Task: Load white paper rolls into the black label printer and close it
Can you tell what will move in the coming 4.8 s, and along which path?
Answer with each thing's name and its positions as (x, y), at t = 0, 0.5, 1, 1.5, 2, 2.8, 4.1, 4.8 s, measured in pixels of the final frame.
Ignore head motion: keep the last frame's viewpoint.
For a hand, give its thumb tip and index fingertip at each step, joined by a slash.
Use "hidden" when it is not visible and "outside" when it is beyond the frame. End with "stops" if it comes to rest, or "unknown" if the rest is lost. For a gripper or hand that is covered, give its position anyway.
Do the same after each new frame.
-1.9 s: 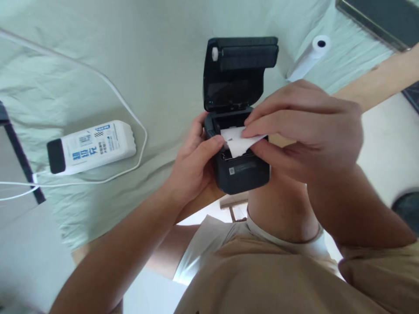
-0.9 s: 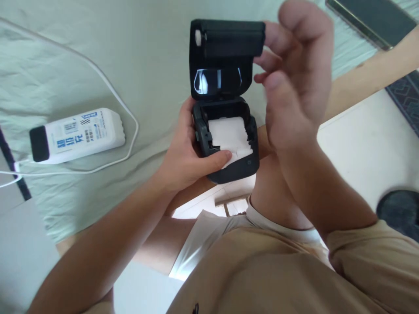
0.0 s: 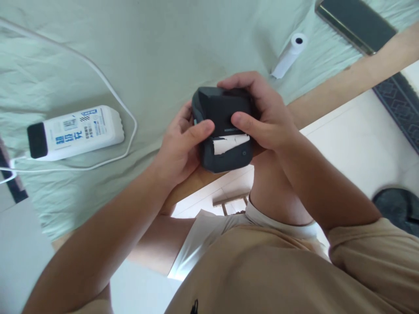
thin white paper roll with wide black core: (230, 143) (225, 141) (225, 143) (225, 126) (244, 109) (344, 38) (312, 39) (312, 39)
white paper roll with narrow black core: (289, 56) (289, 56) (289, 56) (289, 56) (289, 56) (289, 56) (295, 73) (227, 118)
left hand: (217, 113)/(217, 101) (198, 98)/(220, 100) (195, 107)/(212, 109) (194, 106)/(210, 107) (203, 106)/(218, 111) (202, 101)/(217, 111) (210, 109)/(219, 111) (207, 105)/(216, 109)
right hand: (225, 118)/(217, 88) (244, 108)/(224, 77) (241, 136)/(240, 90) (271, 62)/(286, 80) (244, 115)/(236, 81) (317, 50)/(327, 40) (265, 101)/(293, 48) (239, 115)/(225, 121)

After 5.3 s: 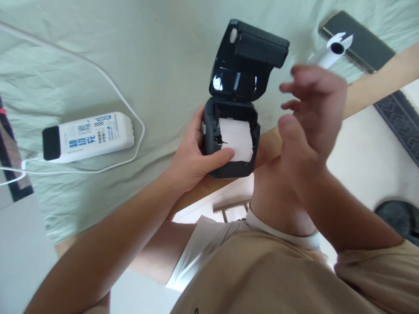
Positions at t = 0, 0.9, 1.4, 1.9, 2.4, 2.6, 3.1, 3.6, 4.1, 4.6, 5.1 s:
white paper roll with narrow black core: (234, 137) (232, 157) (235, 152) (236, 133) (235, 132) (238, 135) (291, 78) (281, 79) stops
left hand: (237, 152)/(217, 103) (232, 137)/(224, 120) (204, 116)/(220, 119) (204, 118)/(224, 119) (205, 118)/(223, 121) (206, 118)/(222, 121) (205, 117)/(224, 119) (207, 113)/(223, 118) (205, 116)/(224, 118) (205, 116)/(222, 120) (218, 119)/(227, 122)

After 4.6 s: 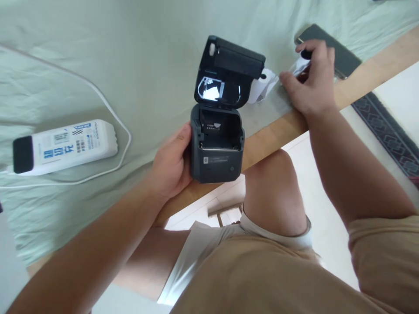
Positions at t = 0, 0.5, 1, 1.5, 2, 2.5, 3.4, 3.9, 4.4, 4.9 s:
thin white paper roll with wide black core: (299, 66) (362, 80) (206, 148) (215, 141) (270, 134) (211, 137) (201, 159) (200, 167) (206, 183) (211, 175)
left hand: (190, 123)/(207, 127) (202, 125)/(212, 128) (214, 138)/(215, 127) (216, 138)/(213, 126) (215, 136)/(213, 128) (212, 135)/(214, 127) (223, 153)/(211, 123) (229, 159)/(213, 124) (220, 156)/(211, 124) (211, 136)/(212, 125)
right hand: (280, 78)/(294, 55) (252, 97)/(252, 73) (240, 124)/(235, 128) (229, 135)/(211, 125) (280, 123)/(267, 110) (228, 137)/(229, 126) (230, 156)/(226, 161) unknown

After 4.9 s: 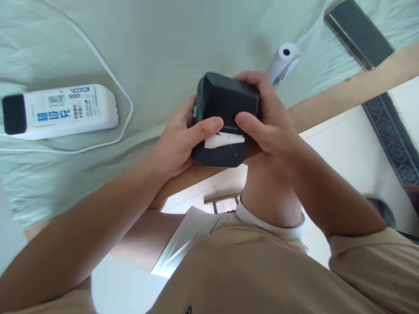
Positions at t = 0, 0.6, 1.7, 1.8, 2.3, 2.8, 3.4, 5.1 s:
black label printer: (226, 120) (232, 124) (225, 124) (230, 123) (226, 127) (228, 129) (224, 125) (221, 129)
thin white paper roll with wide black core: (225, 140) (242, 154) (235, 150) (234, 144) (227, 122) (267, 81) (317, 30) (309, 34)
white paper roll with narrow black core: (281, 63) (281, 63) (281, 63) (281, 63) (281, 63) (281, 63) (281, 63) (262, 84)
left hand: (220, 111)/(221, 100) (230, 113)/(232, 110) (191, 110)/(208, 117) (196, 113)/(209, 121) (200, 109)/(213, 123) (197, 108)/(210, 124) (211, 115)/(211, 113) (209, 120)/(209, 115)
right hand: (233, 117)/(227, 84) (242, 122)/(237, 93) (245, 142)/(245, 86) (258, 115)/(260, 85) (236, 116)/(223, 106) unknown

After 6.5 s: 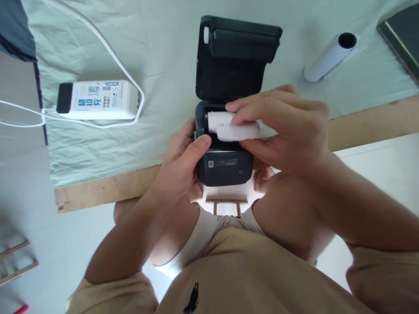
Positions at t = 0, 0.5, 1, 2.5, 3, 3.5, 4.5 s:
black label printer: (225, 141) (224, 141) (228, 141) (222, 134) (227, 133) (228, 141) (225, 137)
white paper roll with narrow black core: (229, 125) (225, 137) (231, 158) (227, 160) (229, 138) (233, 136) (284, 92)
left hand: (215, 129)/(218, 125) (226, 152)/(217, 121) (232, 165)/(215, 122) (188, 107)/(206, 121) (195, 111)/(208, 127) (214, 109)/(228, 127) (199, 112)/(223, 122)
right hand: (243, 124)/(238, 134) (232, 159)/(236, 163) (286, 125)/(289, 66) (246, 146)/(243, 99) (269, 116)/(270, 107) (236, 134)/(233, 121) (263, 108)/(269, 83)

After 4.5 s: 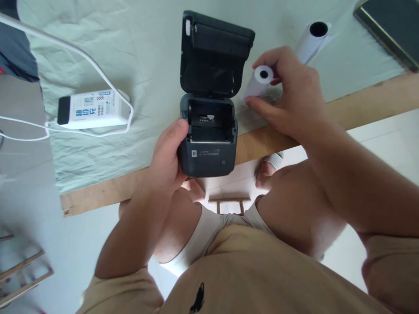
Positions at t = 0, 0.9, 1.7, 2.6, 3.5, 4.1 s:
thin white paper roll with wide black core: (310, 42) (323, 22) (209, 127) (211, 147) (206, 147) (205, 150)
white paper roll with narrow black core: (258, 85) (248, 88) stops
left hand: (180, 111)/(205, 119) (186, 116)/(208, 121) (185, 117)/(200, 123) (209, 148)/(195, 109) (194, 120)/(198, 124) (172, 115)/(188, 125)
right hand: (247, 103)/(248, 78) (295, 52)/outside (218, 125)/(217, 137) unknown

